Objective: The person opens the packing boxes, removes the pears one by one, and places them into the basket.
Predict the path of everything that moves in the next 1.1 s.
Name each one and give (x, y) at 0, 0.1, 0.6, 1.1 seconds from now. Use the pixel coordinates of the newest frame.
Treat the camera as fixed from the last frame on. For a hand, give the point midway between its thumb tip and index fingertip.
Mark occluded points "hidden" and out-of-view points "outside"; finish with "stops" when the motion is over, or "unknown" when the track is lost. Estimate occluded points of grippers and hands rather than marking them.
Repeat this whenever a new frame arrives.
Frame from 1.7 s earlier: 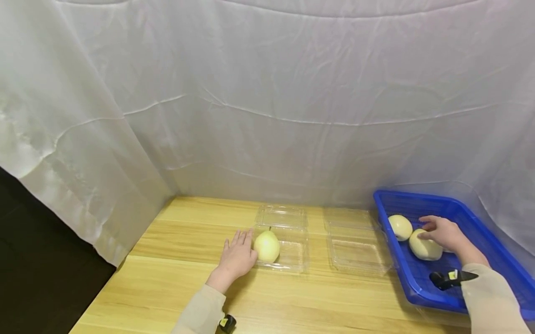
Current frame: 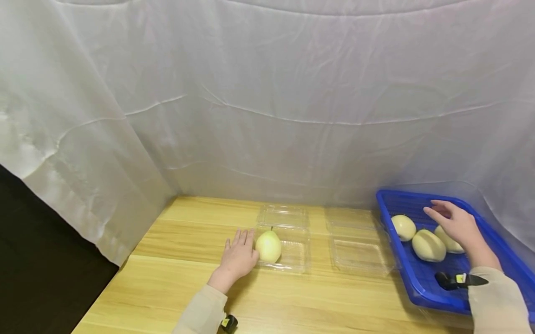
right hand: (430, 205) (431, 203) (420, 199) (384, 202)

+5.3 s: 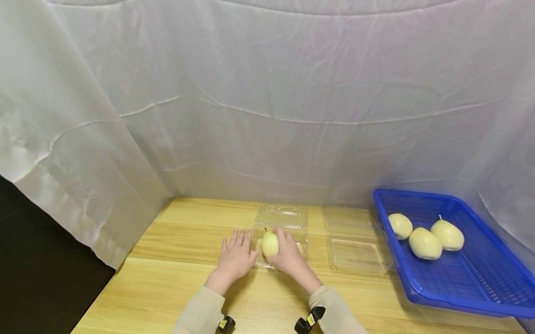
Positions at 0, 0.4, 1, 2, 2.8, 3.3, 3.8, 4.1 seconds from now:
pale yellow pear: (272, 245) (271, 244) (274, 237) (288, 225) (308, 215) (319, 212) (336, 208) hidden
right hand: (271, 246) (271, 244) (274, 240) (289, 226) (309, 217) (320, 212) (337, 208) unknown

